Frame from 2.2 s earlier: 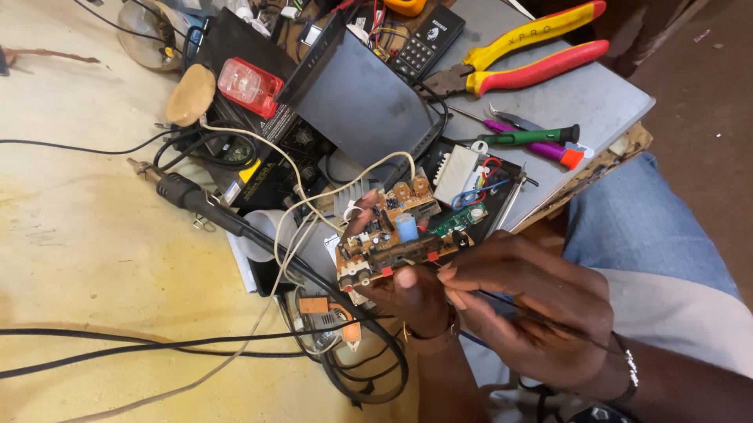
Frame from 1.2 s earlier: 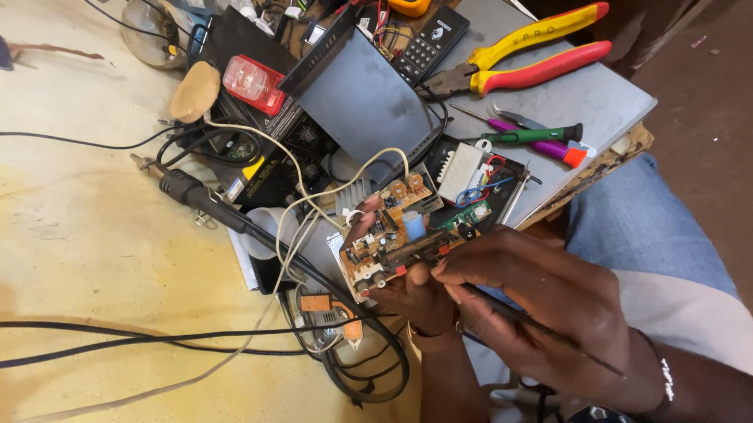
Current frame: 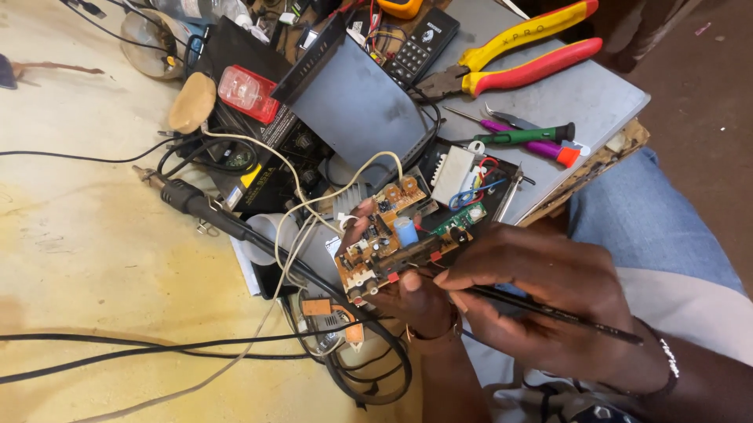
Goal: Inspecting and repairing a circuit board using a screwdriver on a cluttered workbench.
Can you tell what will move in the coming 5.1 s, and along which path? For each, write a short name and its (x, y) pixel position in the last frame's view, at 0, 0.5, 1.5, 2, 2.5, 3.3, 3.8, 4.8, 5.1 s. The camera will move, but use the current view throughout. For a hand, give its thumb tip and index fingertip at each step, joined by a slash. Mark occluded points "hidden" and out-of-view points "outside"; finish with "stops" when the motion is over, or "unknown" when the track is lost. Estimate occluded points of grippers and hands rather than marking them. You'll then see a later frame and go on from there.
long black tweezers: (535, 307) (528, 309) (547, 280) (579, 246) (551, 298) (534, 314) (561, 274) (624, 236) (615, 240)
left hand: (407, 277)/(363, 224) (408, 282)/(364, 224) (420, 283)/(366, 224) (415, 277)/(366, 224) (425, 275)/(370, 224) (424, 278)/(367, 225) (419, 278)/(366, 225) (420, 289)/(366, 221) (404, 289)/(355, 217)
right hand: (457, 296)/(441, 281) (456, 294)/(435, 281) (439, 273)/(424, 271) (479, 255)/(460, 229) (457, 279)/(450, 263) (447, 281)/(441, 262) (462, 269)/(455, 255) (504, 239)/(499, 230) (509, 239)/(495, 230)

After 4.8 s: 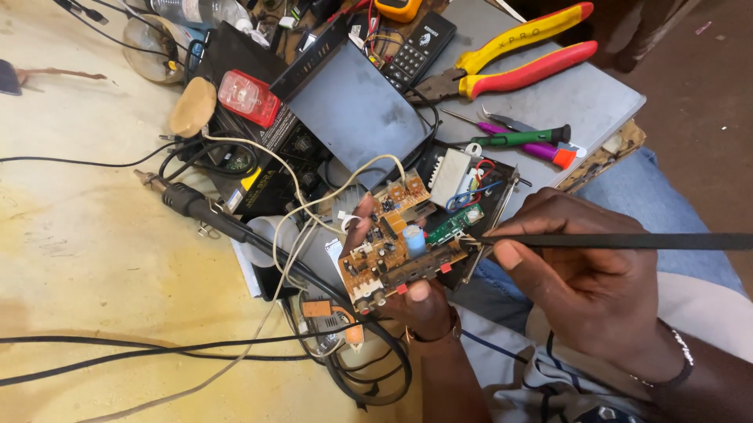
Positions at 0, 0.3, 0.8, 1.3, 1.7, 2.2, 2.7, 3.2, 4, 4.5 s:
long black tweezers: (618, 241) (609, 245) (554, 279) (529, 320) (521, 323) (544, 280) (536, 304) (530, 294) (545, 273) (527, 283)
left hand: (418, 294)/(365, 226) (401, 293)/(354, 221) (415, 276)/(364, 226) (415, 277)/(365, 227) (415, 277)/(364, 229) (415, 275)/(366, 227) (420, 273)/(364, 227) stops
right hand: (500, 244)/(495, 235) (505, 244)/(491, 235) (471, 279)/(454, 252) (451, 290)/(441, 261) (447, 291)/(438, 263) (458, 273)/(448, 256) (458, 285)/(446, 261) (451, 275)/(439, 259) (459, 271)/(449, 258) (451, 270)/(439, 257)

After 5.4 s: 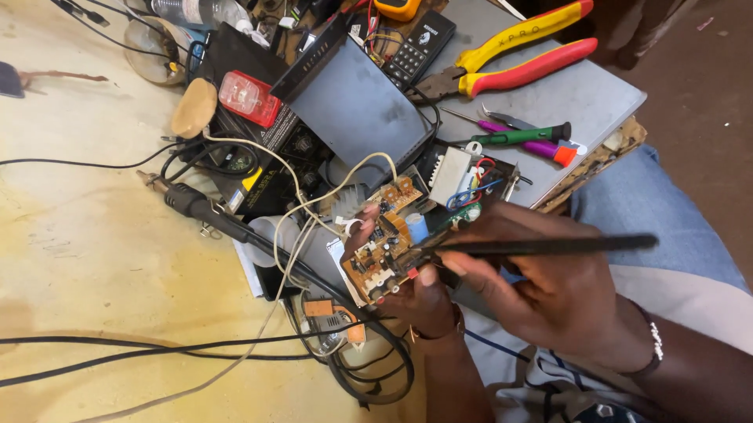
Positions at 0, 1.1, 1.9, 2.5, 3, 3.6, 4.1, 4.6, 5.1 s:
brown circuit board with blue capacitor: (395, 243) (395, 243) (393, 244) (392, 244) (395, 244) (393, 246) (391, 246) (391, 247) (359, 274)
long black tweezers: (539, 247) (536, 287) (526, 237) (544, 241) (546, 261) (523, 219) (528, 238) (556, 246) (601, 252)
left hand: (422, 276)/(369, 225) (426, 274)/(367, 227) (424, 268)/(368, 228) (418, 271)/(366, 229) (423, 276)/(368, 230) (420, 278)/(367, 230) (417, 276)/(371, 232) (418, 278)/(367, 232) (367, 326)/(331, 211)
right hand: (456, 258)/(447, 249) (461, 278)/(442, 260) (450, 258)/(436, 255) (465, 256)/(452, 239) (464, 267)/(452, 255) (457, 248)/(442, 245) (459, 257)/(449, 262) (476, 257)/(453, 240) (577, 265)/(574, 241)

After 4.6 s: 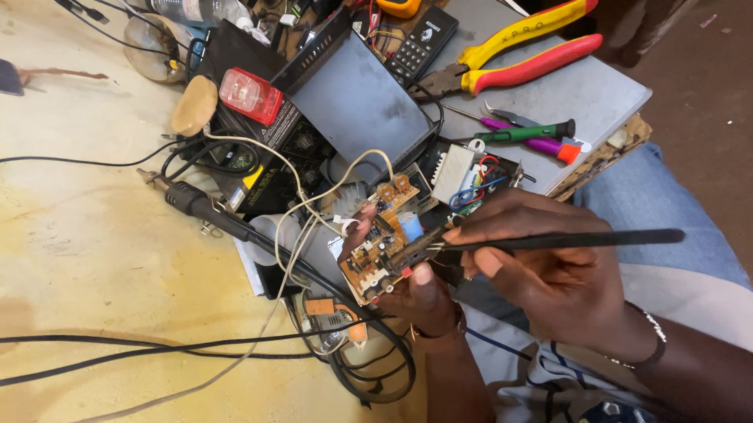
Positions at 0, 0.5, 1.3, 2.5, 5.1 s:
brown circuit board with blue capacitor: (391, 242) (358, 270) (427, 326) (520, 274) hidden
long black tweezers: (557, 241) (601, 247) (534, 300) outside (636, 307)
left hand: (418, 273)/(367, 228) (367, 321)/(331, 207) (394, 316)/(500, 298) (488, 343)/(609, 314) unknown
right hand: (476, 252)/(453, 235) (577, 259)/(574, 236) (524, 317)/(496, 285) (671, 232)/(661, 193) (731, 364)/(676, 365)

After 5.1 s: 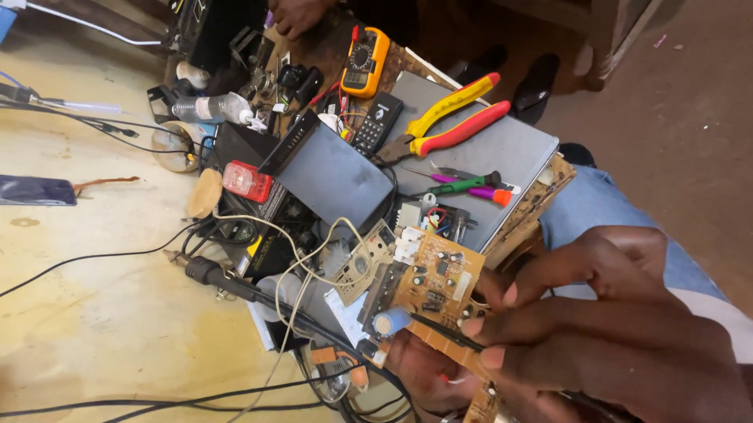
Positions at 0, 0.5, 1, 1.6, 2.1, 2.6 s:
brown circuit board with blue capacitor: hidden hidden (429, 304) (450, 319) (412, 356) (419, 350)
long black tweezers: (473, 344) (470, 324) (462, 321) (494, 321) hidden hidden
right hand: (519, 381)/(507, 385) (477, 338)/(494, 356) (485, 337)/(475, 336) (515, 332)/(479, 310) (466, 311)/(458, 313) (461, 296)/(455, 298)

